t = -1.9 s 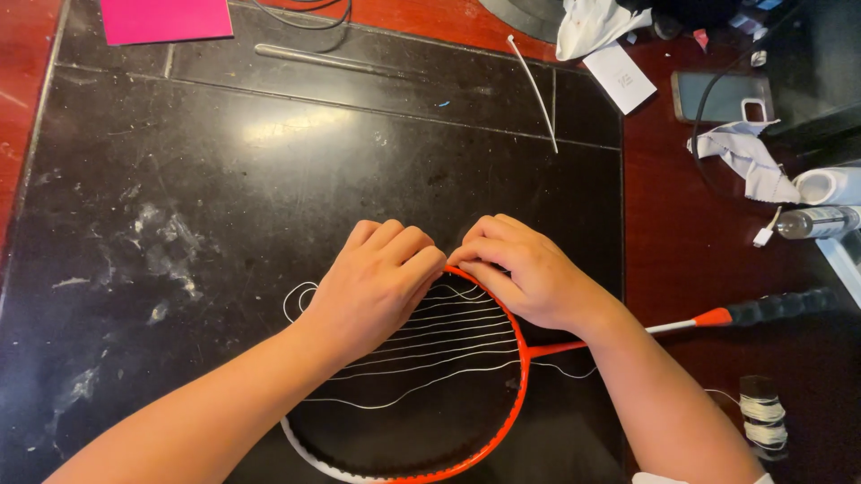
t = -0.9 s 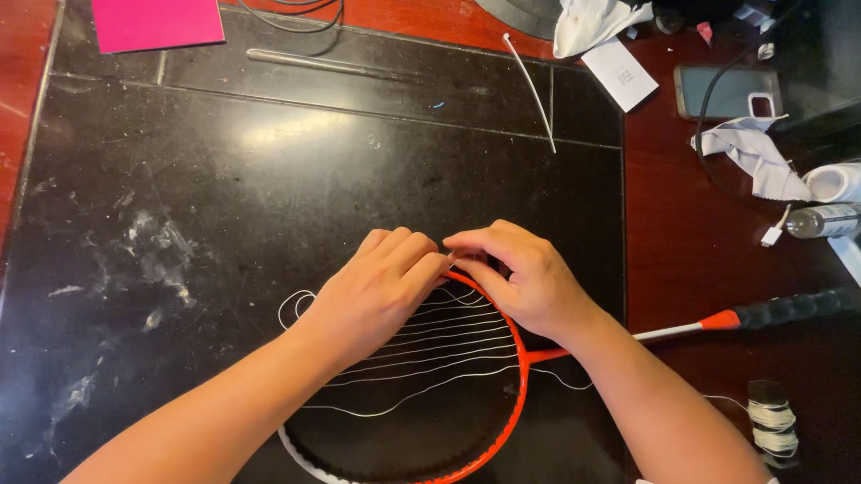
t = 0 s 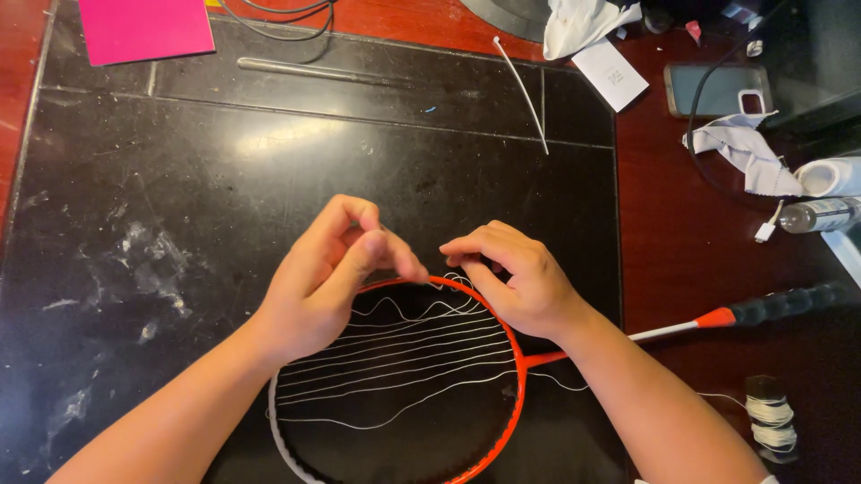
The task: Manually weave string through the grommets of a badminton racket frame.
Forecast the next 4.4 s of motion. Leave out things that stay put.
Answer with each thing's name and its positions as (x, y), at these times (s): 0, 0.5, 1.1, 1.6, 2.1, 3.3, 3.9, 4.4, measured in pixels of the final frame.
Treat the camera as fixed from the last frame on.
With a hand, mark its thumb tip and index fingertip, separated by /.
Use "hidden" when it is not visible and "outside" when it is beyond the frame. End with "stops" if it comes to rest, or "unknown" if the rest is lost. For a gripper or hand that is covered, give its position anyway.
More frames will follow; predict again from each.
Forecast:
white racket string: (410, 336) (392, 335) (382, 331) (380, 336) (367, 323) (370, 337) (375, 330) (368, 323)
left hand: (379, 240)/(383, 241) (293, 220)/(281, 219) (107, 195)/(115, 190) (340, 273)/(334, 237) (284, 266)/(290, 240) (313, 297)/(312, 319) (19, 422)/(50, 429) unknown
right hand: (466, 263)/(448, 251) (449, 290)/(441, 275) (446, 298)/(433, 279) (445, 301)/(431, 279) (447, 285)/(429, 260) (438, 301)/(433, 286) (438, 289)/(431, 276) (435, 287)/(430, 276)

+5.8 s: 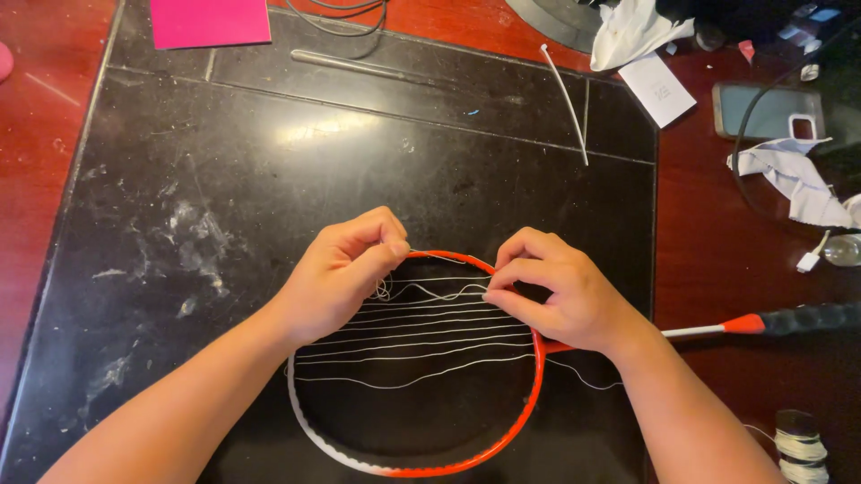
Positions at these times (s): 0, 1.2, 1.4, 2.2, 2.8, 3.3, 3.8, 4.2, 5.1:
red and white badminton racket: (541, 347) (543, 357) (551, 351) (558, 348) (561, 347) (558, 346) (561, 340) (566, 344) (561, 350)
white racket string: (414, 316) (459, 324) (440, 325) (447, 334) (441, 327) (456, 327) (435, 323) stops
left hand: (401, 245)/(391, 265) (440, 388)/(415, 384) (429, 420)/(400, 413) (439, 431)/(399, 433) (402, 305)/(364, 307) (456, 390)/(406, 402) (391, 272)/(367, 253) (399, 282)/(362, 294) (398, 284)/(360, 293)
right hand: (494, 304)/(494, 291) (491, 288)/(482, 282) (500, 277)/(487, 266) (507, 275)/(487, 266) (513, 276)/(495, 275) (501, 274)/(492, 268) (520, 263)/(500, 259) (548, 280)/(530, 268) (546, 290)/(531, 280)

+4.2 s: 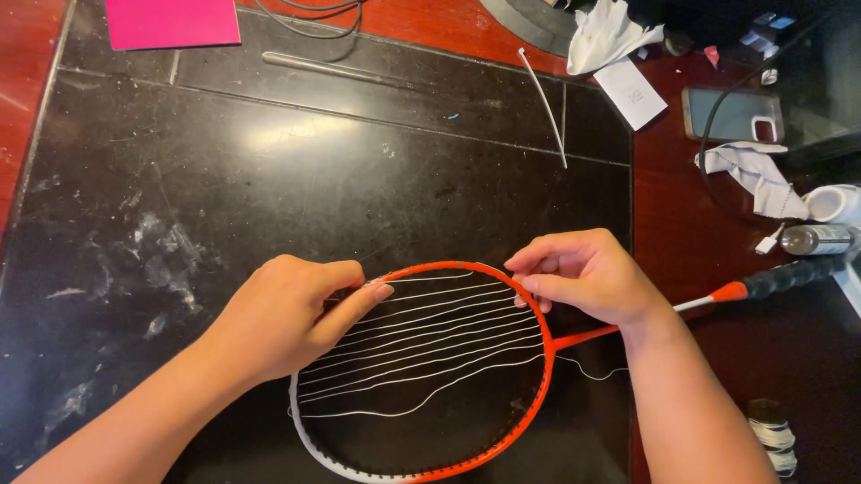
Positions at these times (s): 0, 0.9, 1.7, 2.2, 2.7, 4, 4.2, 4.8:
red and white badminton racket: (550, 346) (546, 352) (548, 348) (548, 343) (563, 330) (542, 343) stops
white racket string: (428, 333) (423, 337) (427, 331) (437, 319) (414, 302) (396, 316) (400, 312) (395, 324)
left hand: (382, 291)/(344, 306) (381, 293)/(342, 305) (386, 287)/(336, 297) (411, 354)/(381, 360) (269, 199)/(277, 161) (302, 254)/(323, 224) (330, 289)/(348, 263) (384, 317)/(380, 303)
right hand: (530, 282)/(512, 270) (528, 292)/(514, 283) (493, 286)/(481, 281) (493, 277)/(482, 278) (505, 267)/(496, 259) (440, 277)/(426, 283) (480, 263)/(478, 275) (424, 311)/(418, 308)

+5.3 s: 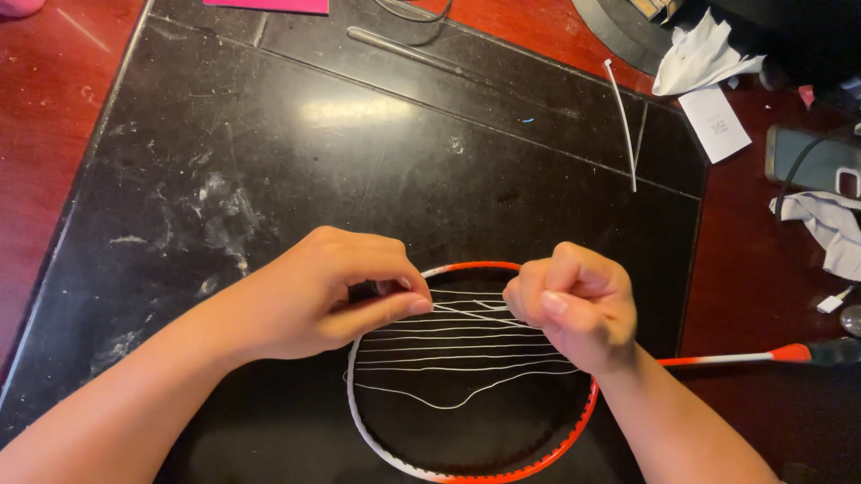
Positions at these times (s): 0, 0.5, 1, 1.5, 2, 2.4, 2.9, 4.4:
white racket string: (460, 320) (446, 318) (459, 314) (445, 323) (437, 322) (438, 322) (435, 323) (423, 324)
left hand: (418, 308)/(423, 296) (407, 299)/(437, 269) (395, 276)/(427, 254) (430, 314)/(436, 303) (417, 277)/(422, 259) (436, 302)/(438, 274) (438, 292)/(432, 276) (404, 269)/(416, 260)
right hand: (549, 300)/(568, 307) (476, 309)/(475, 303) (513, 318)/(524, 322) (460, 312)/(455, 294) (463, 294)/(467, 296) (471, 287)/(477, 290) (453, 295)/(450, 282) (453, 300)/(455, 296)

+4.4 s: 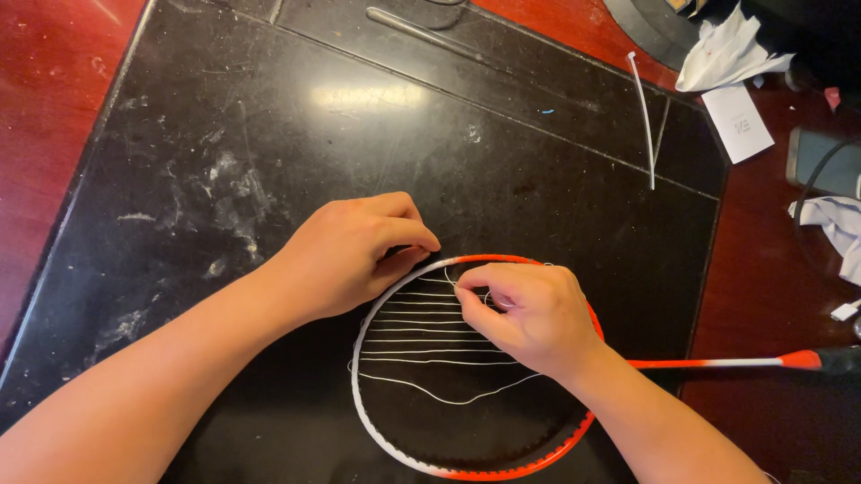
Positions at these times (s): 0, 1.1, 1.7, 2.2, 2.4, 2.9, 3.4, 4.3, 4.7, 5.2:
white racket string: (435, 316) (430, 315) (427, 308) (425, 316) (427, 315) (435, 304) (440, 300) (429, 295) stops
left hand: (417, 259)/(430, 251) (420, 247)/(422, 237) (379, 162)/(396, 163) (413, 273)/(437, 248) (420, 263)/(415, 251) (293, 123)/(293, 124) (275, 102)/(271, 108) (277, 95)/(274, 66) (133, 95)/(143, 114) (2, 220)/outside
right hand: (466, 293)/(468, 289) (458, 286)/(458, 270) (458, 289)/(458, 275) (457, 284)/(460, 275) (455, 282)/(459, 273) (473, 283)/(483, 255) (474, 281)/(481, 254) (479, 275)/(487, 251) stops

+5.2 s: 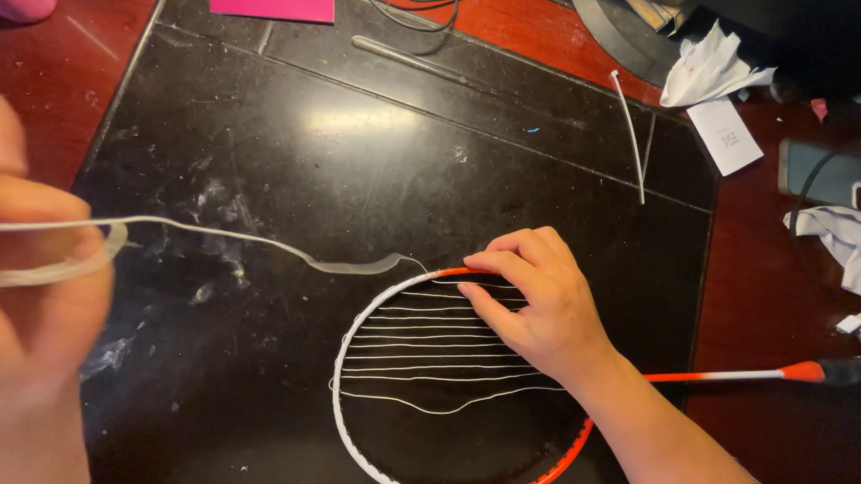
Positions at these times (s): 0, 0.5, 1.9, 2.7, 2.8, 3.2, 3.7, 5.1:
white racket string: (424, 309) (425, 314) (468, 300) (452, 291) (452, 290) (449, 287) (436, 283) (445, 322)
left hand: (24, 249)/(18, 230) (305, 273)/(315, 227) (392, 275)/(387, 265) (418, 267)/(432, 293) (417, 269)/(434, 294) (414, 265)/(432, 284) (421, 273)/(432, 283) (417, 341)/(418, 335)
right hand: (469, 289)/(474, 266) (469, 288)/(483, 277) (542, 271)/(547, 264) (449, 356)/(433, 298) (448, 359)/(430, 296) (455, 349)/(436, 312) (465, 323)/(454, 298) (467, 307)/(471, 269)

